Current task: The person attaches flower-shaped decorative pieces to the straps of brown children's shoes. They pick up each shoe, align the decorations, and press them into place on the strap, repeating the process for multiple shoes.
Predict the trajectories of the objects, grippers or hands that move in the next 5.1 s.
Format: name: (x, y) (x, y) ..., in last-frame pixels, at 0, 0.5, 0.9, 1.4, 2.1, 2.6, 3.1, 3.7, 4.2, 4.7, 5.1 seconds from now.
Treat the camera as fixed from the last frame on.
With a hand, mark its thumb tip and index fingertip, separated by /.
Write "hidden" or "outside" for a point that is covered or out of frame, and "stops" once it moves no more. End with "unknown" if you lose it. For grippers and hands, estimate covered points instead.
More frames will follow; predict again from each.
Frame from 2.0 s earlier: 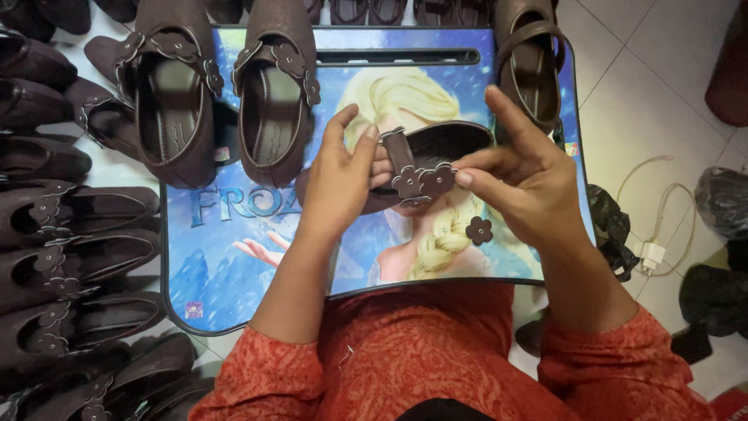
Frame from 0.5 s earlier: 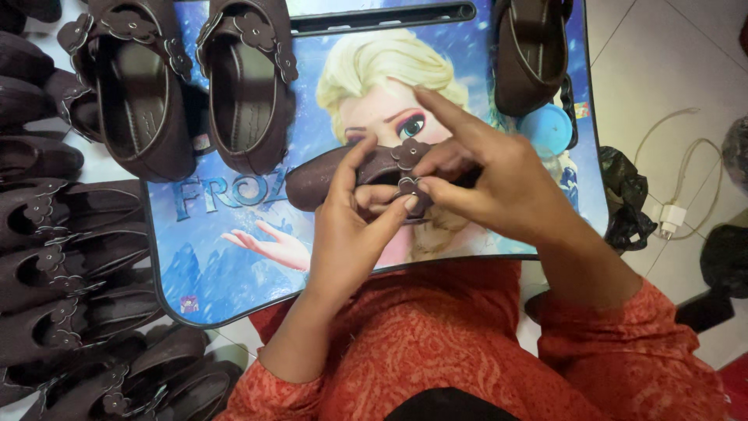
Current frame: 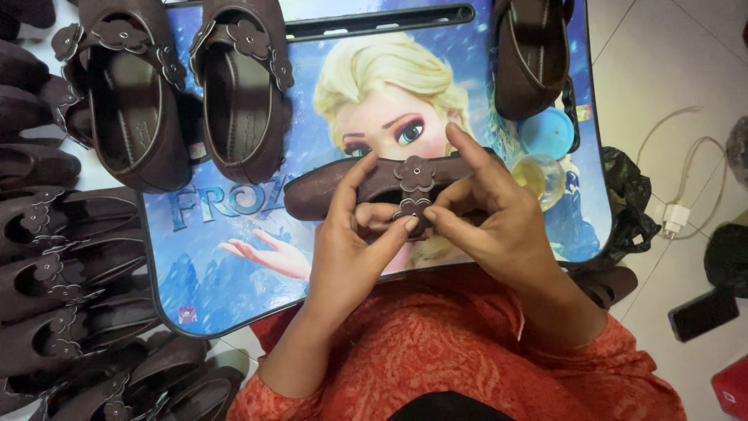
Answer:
brown shoe with flower-trimmed strap: (392, 187) (393, 184) (396, 189) (396, 196) (353, 242) (348, 246) (346, 243) (347, 246) (348, 241) (379, 191) (393, 129)
brown flower decoration: (415, 220) (412, 220) (415, 222) (413, 224) (364, 273) (364, 274) (358, 267) (358, 271) (361, 265) hidden hidden
left hand: (409, 221)/(371, 157) (410, 217)/(372, 157) (411, 223)/(378, 164) (408, 219)/(370, 161) (358, 260)/(314, 215) (356, 264)/(323, 217) (352, 255)/(326, 207) (367, 275)/(326, 203) (358, 256)/(334, 201) (418, 167)/(402, 118) (376, 40)/outside
right hand: (432, 216)/(452, 128) (427, 212)/(449, 128) (411, 253)/(455, 151) (406, 251)/(445, 166) (392, 270)/(425, 208) (361, 251)/(354, 235) (358, 239)/(355, 227) (367, 239)/(356, 232) (365, 238)/(353, 222) (422, 291)/(431, 243) (390, 231)/(441, 166)

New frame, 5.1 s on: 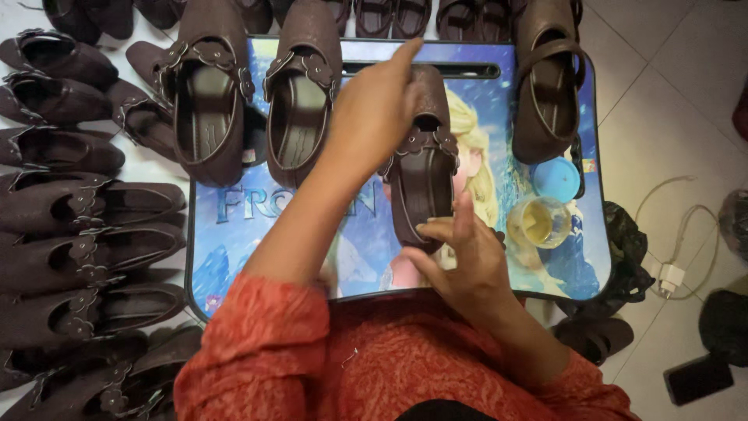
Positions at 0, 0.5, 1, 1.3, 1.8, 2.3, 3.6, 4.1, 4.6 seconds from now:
brown shoe with flower-trimmed strap: (423, 161) (416, 154) (414, 147) (391, 96) (384, 89) stops
brown shoe with plain strap: (546, 76) (546, 76) (546, 76) (546, 76) (546, 76) (546, 76) (542, 97) (489, 116) (485, 118)
left hand: (420, 87)/(413, 45) (404, 158)/(405, 98) (404, 141)/(409, 92) (366, 77)/(372, 15) (309, 142)/(262, 92) (318, 160)/(296, 135) (551, 168)/(562, 127) (452, 194)/(458, 171) (449, 213)/(455, 155)
right hand: (412, 250)/(470, 194) (429, 154)/(460, 86) (431, 132)/(451, 74) (409, 76)/(421, 6) (398, 120)/(442, 33) (356, 70)/(322, 11) (560, 275)/(655, 260) (655, 262)/(743, 275) (602, 224)/(656, 198)

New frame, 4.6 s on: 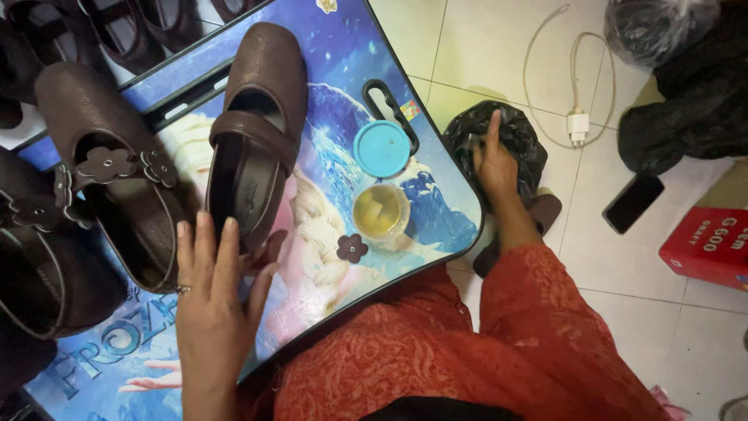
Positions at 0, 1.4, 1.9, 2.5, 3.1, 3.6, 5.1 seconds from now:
brown flower decoration with white back: hidden (496, 189) (517, 194) hidden hidden hidden (305, 268)
left hand: (273, 266)/(230, 221) (353, 263)/(339, 239) (341, 262)/(331, 232) (346, 273)/(327, 231) (342, 260)/(322, 221) (350, 265)/(322, 224) (307, 287)/(291, 281)
right hand: (469, 134)/(499, 90) (495, 191)/(518, 115) (521, 194)/(597, 123) (511, 165)/(588, 128) (485, 173)/(489, 122) (511, 174)/(532, 120) (365, 259)/(379, 262)

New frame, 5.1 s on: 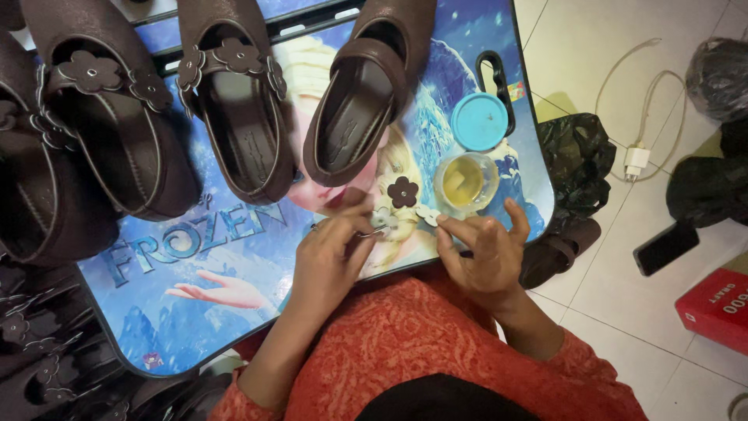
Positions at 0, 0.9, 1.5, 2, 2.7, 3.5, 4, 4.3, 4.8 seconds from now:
brown flower decoration with white back: (380, 220) (371, 212) (365, 213) (364, 219) (393, 220) (387, 236) (386, 237) (389, 237) (406, 259)
white flower decoration: (429, 216) (512, 198) stops
left hand: (376, 238)/(365, 229) (365, 227)/(359, 206) (365, 226)/(357, 198) (353, 227)/(345, 203) (378, 230)/(375, 198) (368, 238)/(362, 199) (369, 238)/(363, 198) (368, 238)/(363, 197) (390, 248)/(397, 208)
right hand: (441, 226)/(494, 221) (506, 216)/(568, 196) (431, 219)/(456, 176) (458, 247)/(482, 203) (454, 258)/(445, 237) (416, 241)/(392, 228) (414, 247)/(390, 233) (451, 270)/(429, 255) (421, 260)/(491, 240)

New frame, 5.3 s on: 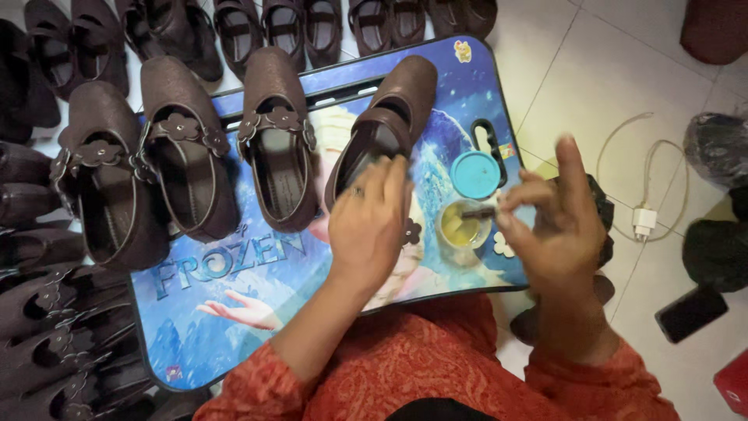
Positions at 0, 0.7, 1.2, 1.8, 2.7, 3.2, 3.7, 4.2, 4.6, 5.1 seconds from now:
brown shoe with plain strap: (381, 131) (403, 151) (397, 156) (396, 156) (387, 152) (388, 156) (383, 159) (384, 160) (389, 153) (389, 153)
brown flower decoration with white back: (477, 212) (418, 159) (402, 163) (400, 164) (394, 164) (390, 154) (382, 139) (386, 139) (404, 154) (398, 162)
left hand: (406, 187)/(395, 159) (396, 162)/(388, 163) (363, 140)/(382, 160) (354, 139)/(381, 149) (380, 160)/(377, 147) (370, 156)/(369, 155) (355, 145)/(363, 145) (364, 149)/(367, 148) (366, 145)/(354, 128) (366, 136)/(373, 115)
right hand: (496, 219)/(561, 145) (439, 157)/(455, 69) (420, 154)/(427, 70) (419, 155)/(421, 76) (409, 158)/(397, 51) (398, 134)/(415, 15) (401, 154)/(427, 63) (407, 144)/(432, 62) (426, 154)/(435, 76) (420, 159)/(416, 82)

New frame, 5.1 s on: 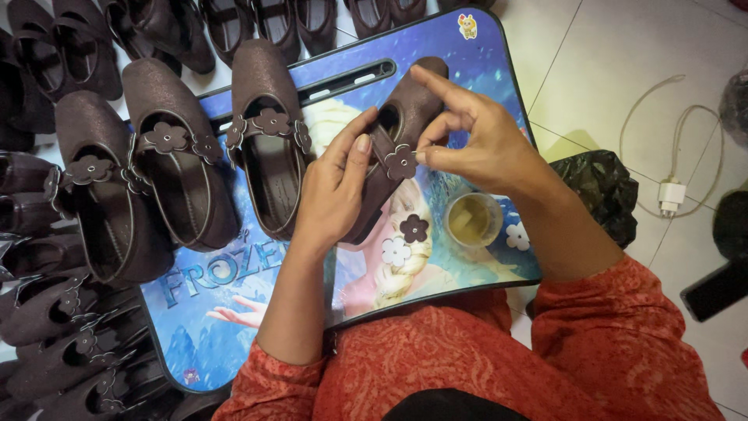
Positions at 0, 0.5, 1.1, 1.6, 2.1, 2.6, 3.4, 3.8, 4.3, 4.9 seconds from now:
brown shoe with plain strap: (392, 149) (392, 147) (394, 145) (396, 144) (396, 145) (395, 144) (397, 144) (401, 142) (414, 155) (415, 156)
brown flower decoration with white back: (401, 161) (402, 160) (397, 156) (399, 155) (398, 157) (398, 156) (398, 158) (417, 164) (443, 182) hidden
left hand: (364, 138)/(371, 111) (363, 138)/(362, 107) (364, 138)/(359, 103) (366, 138)/(361, 103) (366, 140)/(361, 105) (367, 140)/(361, 102) (406, 169)/(361, 98) (421, 175)/(375, 96) (452, 187)/(398, 123) (444, 176)/(425, 122)
right hand: (424, 157)/(417, 72) (423, 150)/(407, 65) (417, 151)/(410, 71) (419, 148)/(415, 70) (419, 151)/(414, 76) (416, 151)/(411, 72) (417, 154)/(411, 74) (437, 170)/(443, 83) (636, 193)/outside (589, 227)/(703, 212)

